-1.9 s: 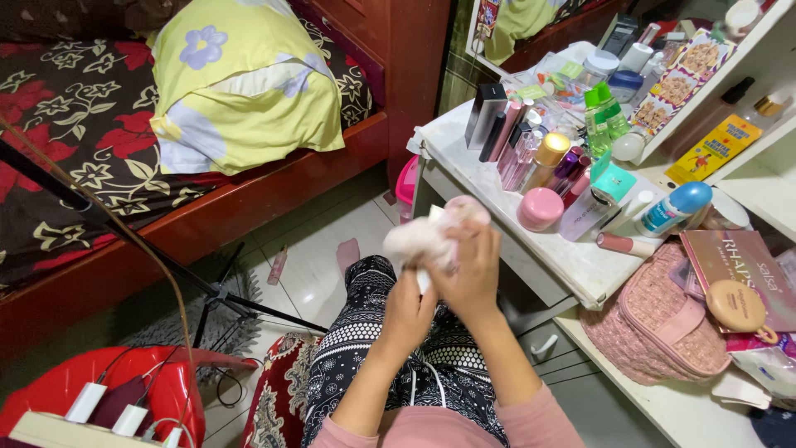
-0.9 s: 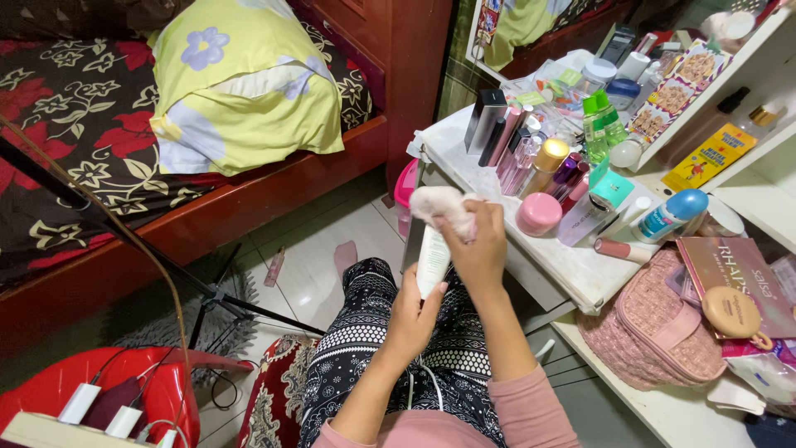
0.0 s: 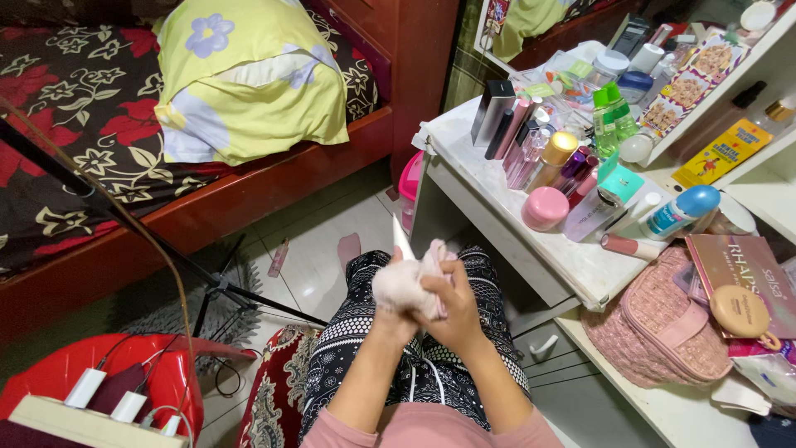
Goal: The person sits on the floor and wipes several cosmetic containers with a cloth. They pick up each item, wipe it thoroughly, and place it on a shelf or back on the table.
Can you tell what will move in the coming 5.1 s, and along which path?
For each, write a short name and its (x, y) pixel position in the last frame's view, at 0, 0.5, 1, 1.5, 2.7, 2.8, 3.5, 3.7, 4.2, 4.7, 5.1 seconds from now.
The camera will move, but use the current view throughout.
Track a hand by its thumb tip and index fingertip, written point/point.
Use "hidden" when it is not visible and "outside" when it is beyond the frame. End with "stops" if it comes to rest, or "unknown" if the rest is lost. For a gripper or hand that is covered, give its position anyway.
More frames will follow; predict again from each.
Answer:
fluffy pale pink cloth: (410, 284) (413, 271) (445, 230) (444, 212) (510, 244) (472, 267) (450, 232) (503, 214) (474, 215) (433, 261) (439, 255)
white squeeze tube: (402, 243) (395, 238) (429, 273) (439, 274) (424, 262) (426, 264) (446, 289) (449, 270) (450, 273) (393, 251) (404, 262)
left hand: (409, 251)/(438, 254) (400, 256)/(427, 250) (411, 271)/(426, 255) (420, 284)/(436, 257) (426, 271)/(442, 267) (414, 262)/(441, 267) (437, 280)/(457, 295) (432, 277)/(450, 280) (435, 282)/(453, 277) (413, 268)/(419, 250) (404, 262)/(421, 252)
right hand: (414, 301)/(429, 278) (417, 284)/(430, 265) (435, 252)/(455, 241) (435, 237)/(449, 220) (507, 253)/(507, 237) (476, 279)/(480, 254) (445, 242)/(462, 239) (503, 216)/(511, 201) (466, 229)/(484, 222) (413, 301)/(435, 286) (438, 267)/(445, 255)

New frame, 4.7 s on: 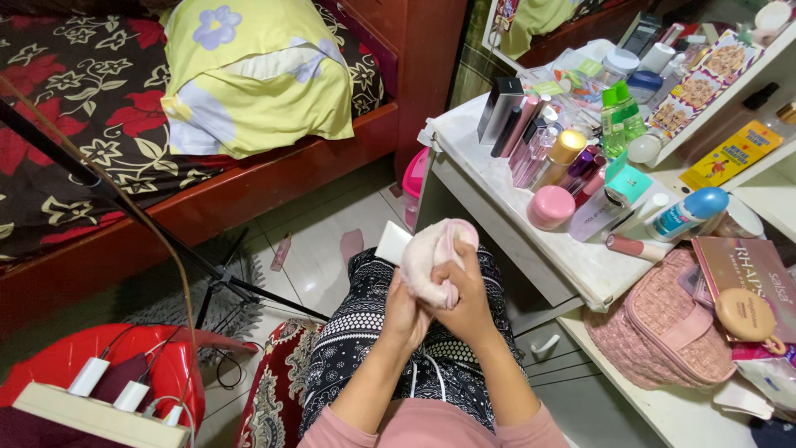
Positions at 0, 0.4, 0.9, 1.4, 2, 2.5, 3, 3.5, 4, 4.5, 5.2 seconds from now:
fluffy pale pink cloth: (435, 258) (441, 251) (415, 254) (422, 260) (417, 264) (434, 244) (491, 210) (464, 240) (507, 231) (443, 262) (477, 240)
white squeeze tube: (396, 246) (406, 257) (424, 288) hidden hidden (433, 296) (449, 277) (436, 268) (412, 260) (427, 272) (448, 288)
left hand: (415, 264)/(421, 245) (406, 258)/(423, 247) (411, 262)/(421, 250) (411, 267)/(424, 259) (408, 265)/(423, 255) (409, 268)/(428, 254) (433, 279)/(447, 278) (426, 283)/(432, 272) (392, 269)/(417, 266) (422, 281)/(428, 248) (446, 280)/(449, 278)
right hand: (415, 297)/(437, 282) (440, 263)/(448, 251) (417, 273)/(425, 247) (424, 274)/(430, 253) (425, 291)/(437, 266) (432, 261)/(452, 226) (489, 223)/(495, 204) (434, 271)/(448, 231) (506, 259)/(504, 223) (435, 289)/(435, 261) (459, 253)/(460, 237)

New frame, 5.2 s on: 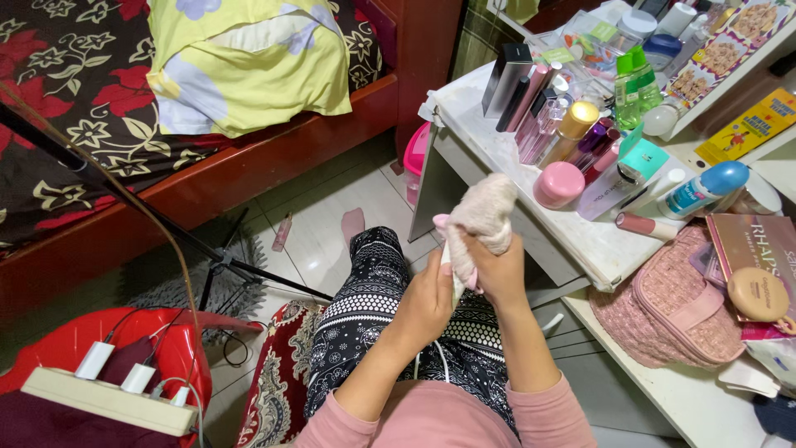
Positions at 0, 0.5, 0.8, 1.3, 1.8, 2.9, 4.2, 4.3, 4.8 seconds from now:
fluffy pale pink cloth: (480, 221) (498, 207) (494, 203) (471, 216) (499, 237) outside outside (770, 133) (586, 84)
white squeeze tube: (450, 271) (434, 247) (472, 291) (409, 224) (469, 203) outside outside outside hidden
left hand: (448, 263)/(451, 261) (419, 240)/(445, 237) (461, 259)/(488, 284) (407, 229)/(431, 223) (456, 212)/(481, 200) outside (715, 286)/(727, 260) (641, 249)/(648, 229) (511, 177)/(511, 165)
right hand: (462, 235)/(462, 219) (480, 235)/(498, 206) (465, 242)/(477, 212) (447, 252)/(493, 212) (495, 245)/(488, 231) outside outside (733, 157)/(752, 140) (572, 109)/(576, 109)

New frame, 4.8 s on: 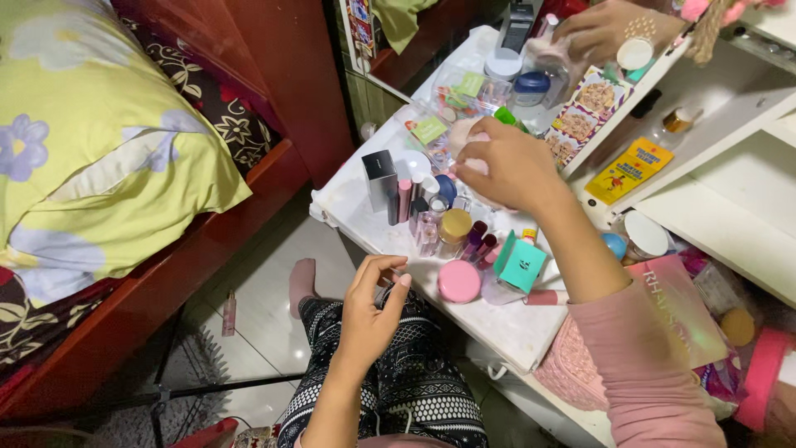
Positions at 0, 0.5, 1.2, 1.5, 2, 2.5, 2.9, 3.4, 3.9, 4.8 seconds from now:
fluffy pale pink cloth: (466, 143) (440, 148) (528, 108) (451, 216) (371, 287) (341, 340) (343, 359) (338, 359) (337, 349) (353, 360)
flat white bottle: (429, 189) (431, 176) (487, 153) (445, 271) (364, 341) (330, 390) (326, 402) (344, 372) (328, 380) (323, 385)
left hand: (406, 278)/(404, 261) (404, 263)/(403, 246) (421, 258)/(410, 229) (450, 291)/(419, 237) (347, 323)/(383, 321) (315, 358)/(360, 366) (310, 368)/(356, 372) (329, 344)/(369, 351) (308, 351)/(354, 360) (326, 381)/(341, 349)
right hand: (458, 175)/(464, 167) (432, 198)/(440, 175) (503, 160)/(524, 133) (458, 277)/(465, 244) (365, 303)/(376, 290) (337, 358)/(348, 347) (334, 372)/(348, 361) (331, 373)/(339, 359) (328, 360)/(343, 348) (347, 374)/(357, 356)

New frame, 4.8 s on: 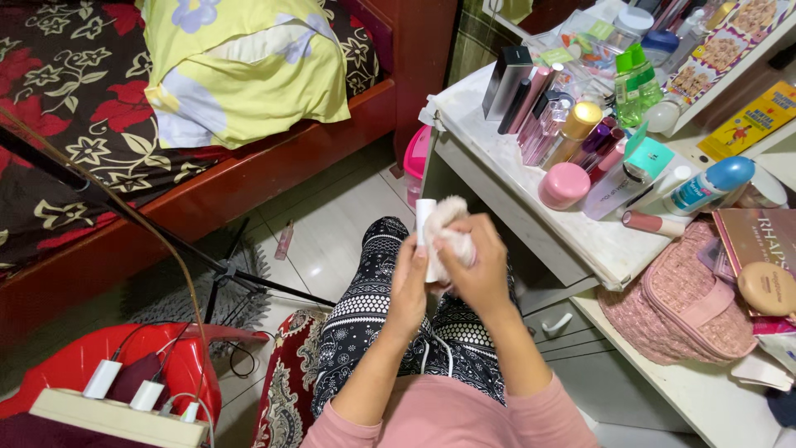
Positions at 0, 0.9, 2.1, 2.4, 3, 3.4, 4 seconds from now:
fluffy pale pink cloth: (450, 234) (437, 231) (464, 249) (481, 250) (483, 230) (469, 237) (490, 263)
flat white bottle: (428, 239) (422, 256) (431, 266) (429, 267) (435, 272) (429, 268) (429, 266)
left hand: (420, 250)/(431, 233) (420, 257)/(425, 235) (445, 275)/(434, 257) (427, 258)/(435, 242) (432, 276)/(442, 243) (418, 263)/(432, 235) (388, 251)/(437, 237)
right hand: (442, 245)/(454, 232) (433, 248)/(446, 204) (458, 245)/(455, 232) (488, 238)/(494, 209) (463, 264)/(460, 239) (449, 279)/(442, 262) (498, 269)/(497, 263)

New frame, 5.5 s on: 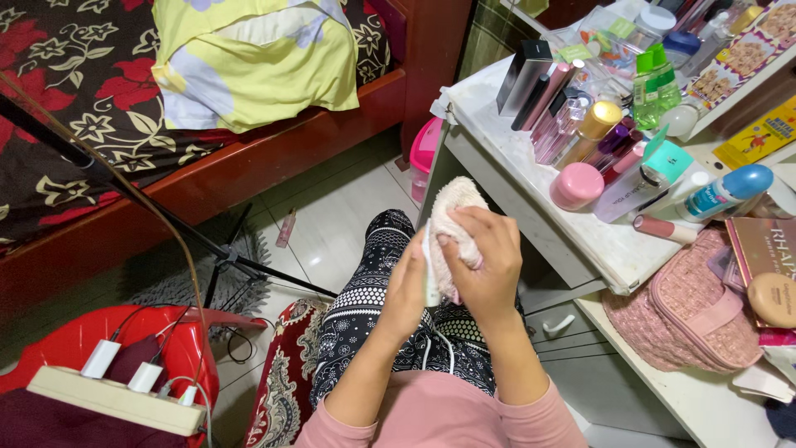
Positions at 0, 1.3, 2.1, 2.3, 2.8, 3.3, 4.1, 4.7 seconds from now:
fluffy pale pink cloth: (453, 228) (536, 210) (555, 214) (547, 216) (518, 222) (498, 219) (534, 218) (517, 219)
flat white bottle: (430, 268) (505, 210) (465, 213) (464, 207) (444, 195) (444, 196) (448, 197) (478, 229)
left hand: (412, 247)/(437, 225) (500, 216)/(519, 205) (441, 195)/(478, 182) (439, 192)/(476, 180) (425, 189)/(442, 170) (422, 191)/(427, 170) (439, 194)/(447, 162) (456, 201)/(471, 211)
right hand: (444, 243)/(453, 219) (538, 186)/(541, 184) (589, 195)/(562, 181) (569, 198)/(555, 179) (528, 211)/(526, 174) (508, 205)/(506, 176) (544, 205)/(554, 179) (507, 218)/(504, 181)

